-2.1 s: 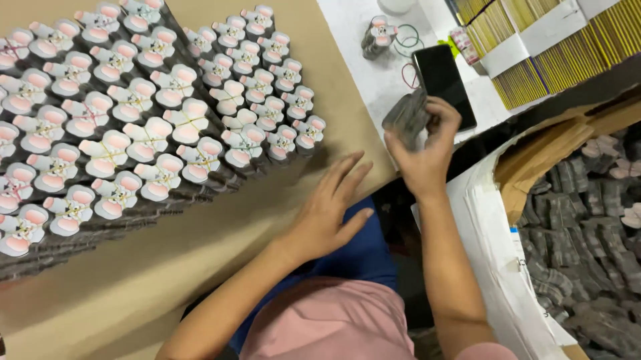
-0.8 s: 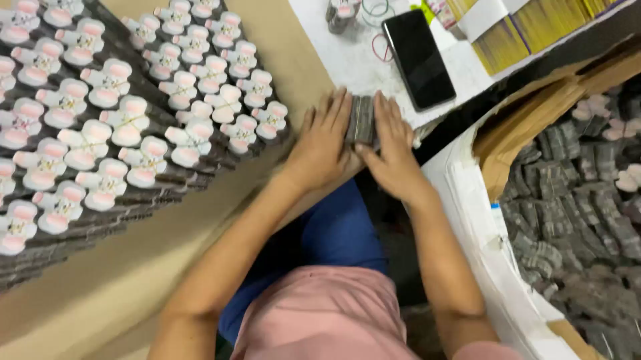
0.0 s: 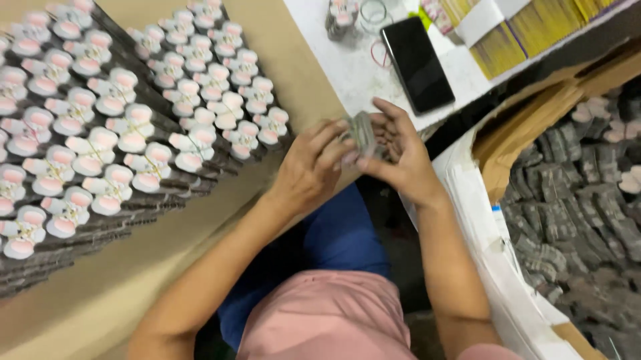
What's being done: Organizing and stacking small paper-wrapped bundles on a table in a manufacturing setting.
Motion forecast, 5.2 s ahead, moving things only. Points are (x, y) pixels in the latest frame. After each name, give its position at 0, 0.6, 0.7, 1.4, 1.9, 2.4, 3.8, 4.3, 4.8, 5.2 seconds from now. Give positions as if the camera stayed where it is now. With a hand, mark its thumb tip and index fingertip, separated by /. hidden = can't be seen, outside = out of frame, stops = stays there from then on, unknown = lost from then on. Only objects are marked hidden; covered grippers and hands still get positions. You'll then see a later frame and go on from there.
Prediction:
bundle of mouse-shaped paper cutouts: (362, 136) (356, 129) (359, 129) (328, 169) (314, 211) (318, 191) (176, 103) (175, 108) stops
left hand: (340, 159)/(354, 136) (346, 151)/(344, 102) (345, 155)/(338, 101) (276, 199)/(251, 141) (321, 246)/(307, 176) (281, 235)/(257, 172) (208, 180)/(157, 120) (218, 179)/(164, 113) (228, 182)/(177, 122) (207, 186)/(197, 180)
right hand: (363, 148)/(364, 109) (358, 158)/(368, 102) (358, 155)/(368, 99) (333, 199)/(358, 114) (334, 224)/(340, 213) (317, 235)/(323, 155) (170, 99)/(156, 90) (173, 83)/(161, 49) (625, 125)/(621, 106) (525, 267)/(528, 233)

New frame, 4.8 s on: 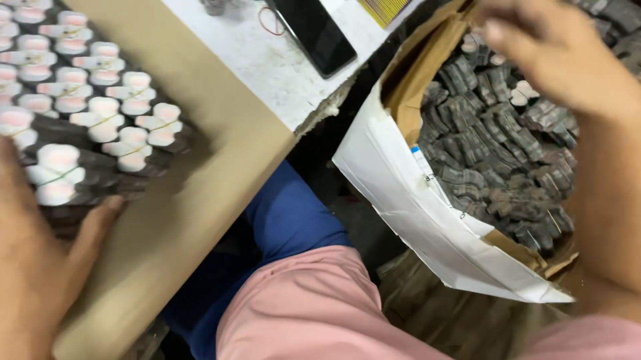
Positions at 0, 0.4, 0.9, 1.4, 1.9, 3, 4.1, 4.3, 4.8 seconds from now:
bundle of mouse-shaped paper cutouts: hidden hidden (485, 161) (273, 104) (259, 94) (250, 109) (258, 98) (246, 99) (250, 111)
left hand: (119, 205)/(14, 154) (105, 217)/(93, 214) (108, 204)/outside (190, 232)/(157, 207) (223, 219)/(210, 189) (250, 169)/(218, 115) (250, 138)/(236, 74) (236, 144)/(196, 77) (258, 142)/(220, 90)
right hand: (485, 41)/(481, 24) (451, 198)/(448, 166) (487, 180)/(490, 147) (281, 126)/(275, 90) (257, 121)/(268, 73) (260, 132)/(255, 71) (264, 137)/(261, 50) (251, 132)/(241, 47) (272, 145)/(259, 79)

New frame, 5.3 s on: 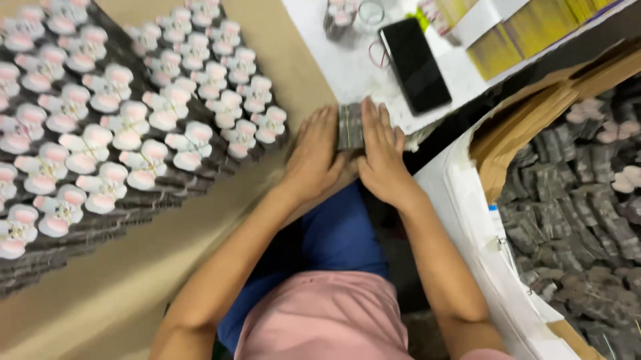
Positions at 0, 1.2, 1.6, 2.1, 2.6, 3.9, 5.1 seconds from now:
bundle of mouse-shaped paper cutouts: (350, 127) (357, 123) (356, 123) (336, 96) (151, 76) (159, 66) (159, 66)
left hand: (345, 154)/(329, 101) (346, 155)/(341, 99) (354, 154)/(339, 96) (314, 185)/(258, 99) (227, 190)/(166, 117) (186, 119)/(163, 76) (283, 181)/(259, 111)
right hand: (365, 159)/(366, 101) (356, 156)/(366, 100) (359, 156)/(369, 99) (361, 111)/(360, 67) (164, 52)/(172, 66) (607, 165)/(620, 148) (385, 189)/(441, 140)

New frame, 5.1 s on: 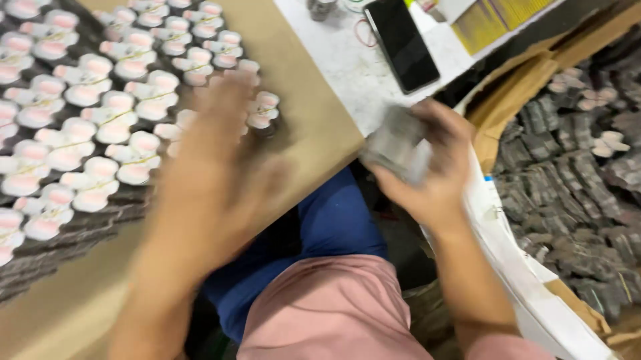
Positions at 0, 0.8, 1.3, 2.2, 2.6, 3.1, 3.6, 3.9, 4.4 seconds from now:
bundle of mouse-shaped paper cutouts: (398, 143) (329, 120) (343, 110) (345, 115) (338, 109) (335, 115) (346, 105) stops
left hand: (276, 163)/(246, 90) (329, 157)/(318, 101) (332, 141)/(310, 78) (332, 143)/(318, 88) (325, 142)/(320, 90) (331, 147)/(319, 91) (324, 146)/(304, 81) (336, 139)/(325, 84) (341, 138)/(329, 88)
right hand: (376, 166)/(426, 112) (329, 155)/(338, 92) (337, 138)/(351, 82) (345, 133)/(355, 81) (345, 142)/(353, 87) (336, 147)/(352, 95) (337, 130)/(348, 66) (347, 141)/(361, 83) (349, 139)/(368, 82)

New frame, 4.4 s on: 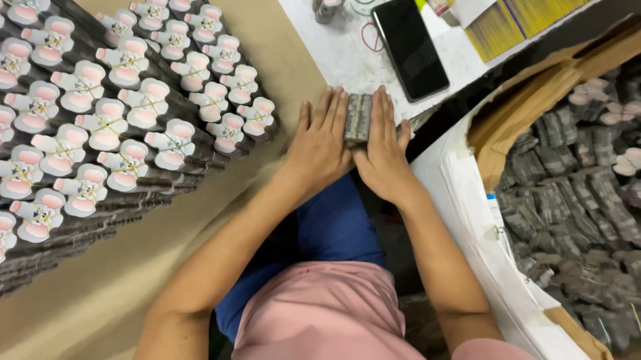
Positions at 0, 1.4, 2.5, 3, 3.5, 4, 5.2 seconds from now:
bundle of mouse-shaped paper cutouts: (359, 118) (318, 131) (92, 40) (78, 47) (112, 48) stops
left hand: (350, 150)/(341, 98) (137, 152)/(54, 92) (143, 139)/(101, 83) (117, 112)/(56, 40) (148, 111)/(153, 98) (145, 99)/(141, 72) (318, 166)/(322, 88)
right hand: (359, 152)/(382, 94) (324, 143)/(348, 91) (99, 28)/(130, 44) (112, 37)/(122, 36) (571, 85)/(604, 39) (572, 125)/outside (353, 158)/(384, 98)

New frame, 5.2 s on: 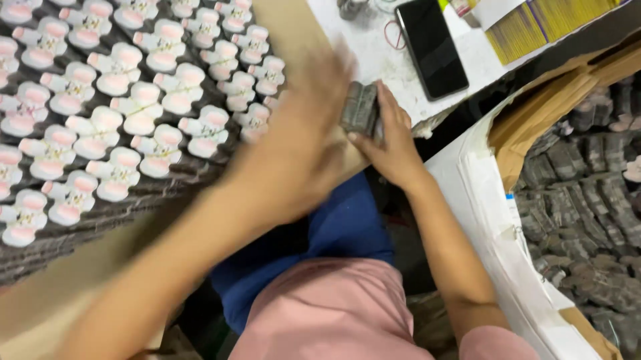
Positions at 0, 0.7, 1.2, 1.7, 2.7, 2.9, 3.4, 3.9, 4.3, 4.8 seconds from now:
bundle of mouse-shaped paper cutouts: (361, 109) (357, 112) (360, 116) (366, 132) (350, 126) (348, 119) (368, 127) (367, 125) stops
left hand: (327, 144)/(335, 65) (337, 147)/(340, 88) (351, 146)/(342, 88) (348, 155)/(351, 102) (335, 156)/(339, 97) (327, 157)/(320, 95) (378, 144)/(357, 107) (370, 133)/(356, 113) (368, 133)/(354, 112) (360, 157)/(345, 99)
right hand: (356, 144)/(388, 85) (349, 146)/(378, 64) (359, 151)/(381, 89) (371, 161)/(395, 93) (347, 159)/(367, 95) (341, 153)/(364, 77) (353, 140)/(392, 117) (366, 133)/(400, 103) (360, 133)/(394, 99) (368, 157)/(383, 97)

